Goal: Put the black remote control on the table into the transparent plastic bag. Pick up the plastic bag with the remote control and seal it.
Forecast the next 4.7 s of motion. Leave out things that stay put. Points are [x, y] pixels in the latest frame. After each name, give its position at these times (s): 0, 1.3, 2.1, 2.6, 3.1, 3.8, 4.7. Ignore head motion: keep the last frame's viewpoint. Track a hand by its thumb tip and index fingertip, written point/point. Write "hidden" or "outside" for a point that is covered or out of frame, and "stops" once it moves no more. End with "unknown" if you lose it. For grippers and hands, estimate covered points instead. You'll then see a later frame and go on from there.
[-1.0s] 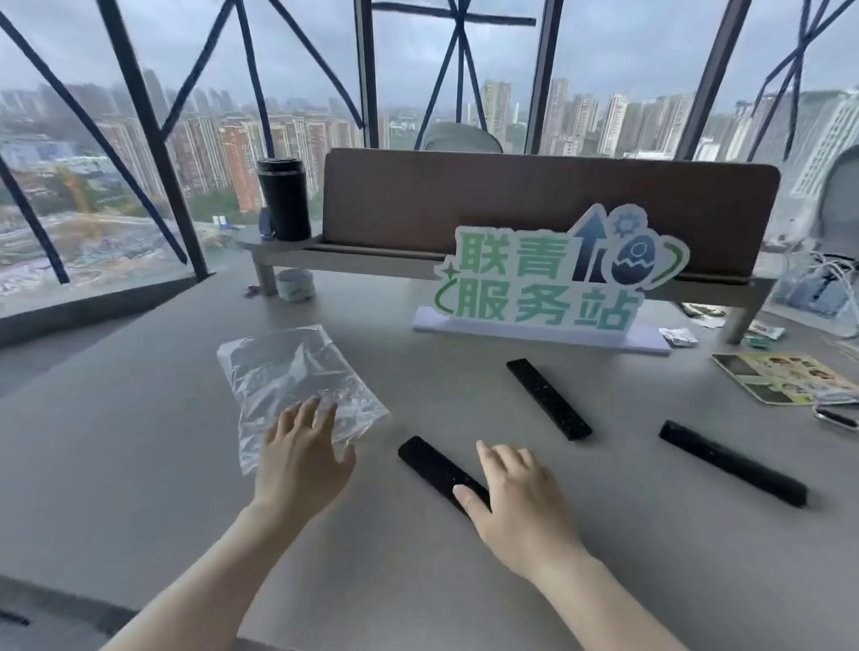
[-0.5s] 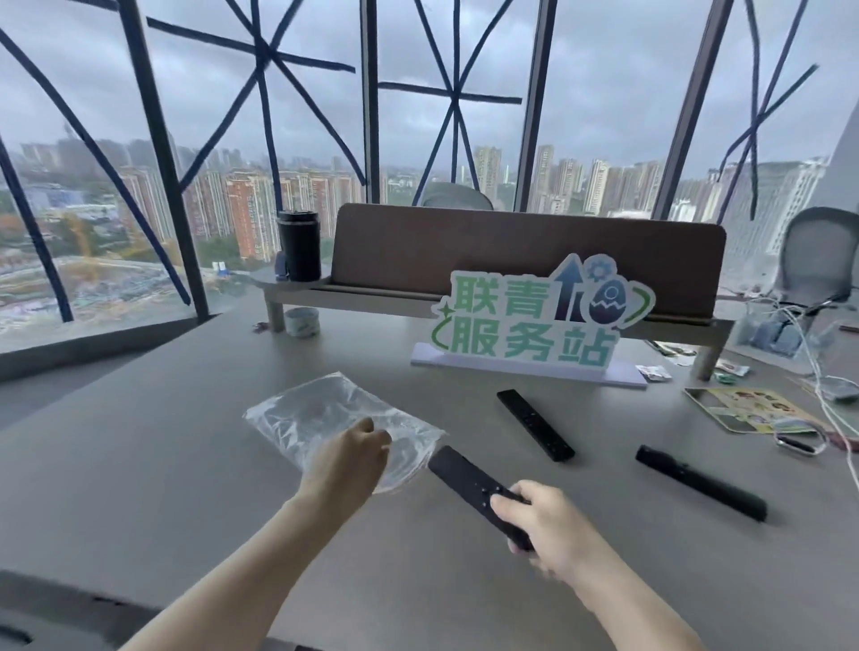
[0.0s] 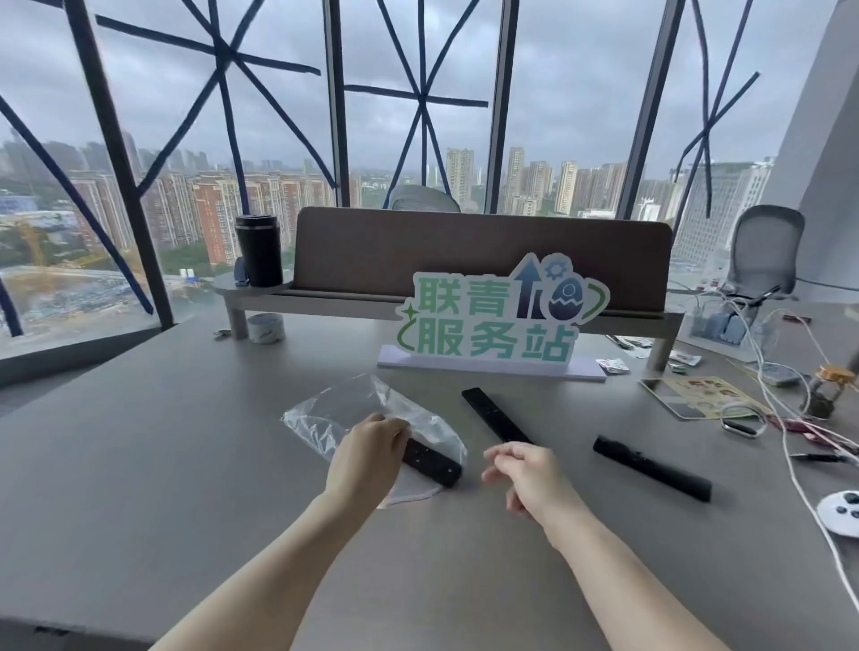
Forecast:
transparent plastic zip bag: [376, 432] [420, 451] [415, 463] [406, 460] [407, 466] [442, 415] [542, 476]
black remote control: [652, 468] [652, 468] [623, 489] [567, 509] hidden hidden hidden
left hand: [405, 429]/[404, 446] [461, 431]/[467, 428] [437, 493]/[431, 504] [427, 451]/[440, 442] [412, 476]/[424, 460] [358, 315]/[360, 309] [436, 338]/[439, 339]
right hand: [502, 460]/[484, 459] [561, 491]/[546, 501] [647, 505]/[677, 531] [608, 514]/[620, 538] [484, 504]/[496, 487] [519, 310]/[505, 308] [618, 294]/[629, 333]

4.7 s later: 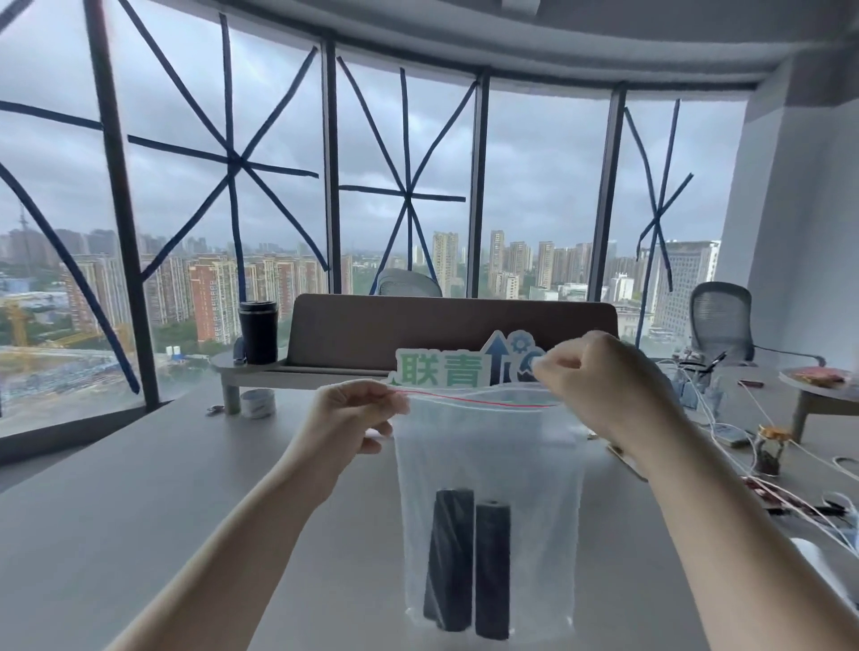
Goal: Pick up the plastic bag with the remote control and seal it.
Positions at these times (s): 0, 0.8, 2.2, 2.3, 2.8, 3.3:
transparent plastic zip bag: [487, 513] [463, 517] [424, 495] [415, 490] [404, 482] [335, 415]
left hand: [405, 404]/[407, 404] [444, 390]/[444, 402] [383, 370]/[386, 379] [370, 369]/[372, 380] [335, 372]/[340, 372] [275, 347]/[281, 343]
right hand: [533, 367]/[545, 395] [449, 393]/[453, 400] [488, 403]/[492, 418] [494, 411]/[500, 426] [501, 399]/[504, 413] [402, 331]/[396, 344]

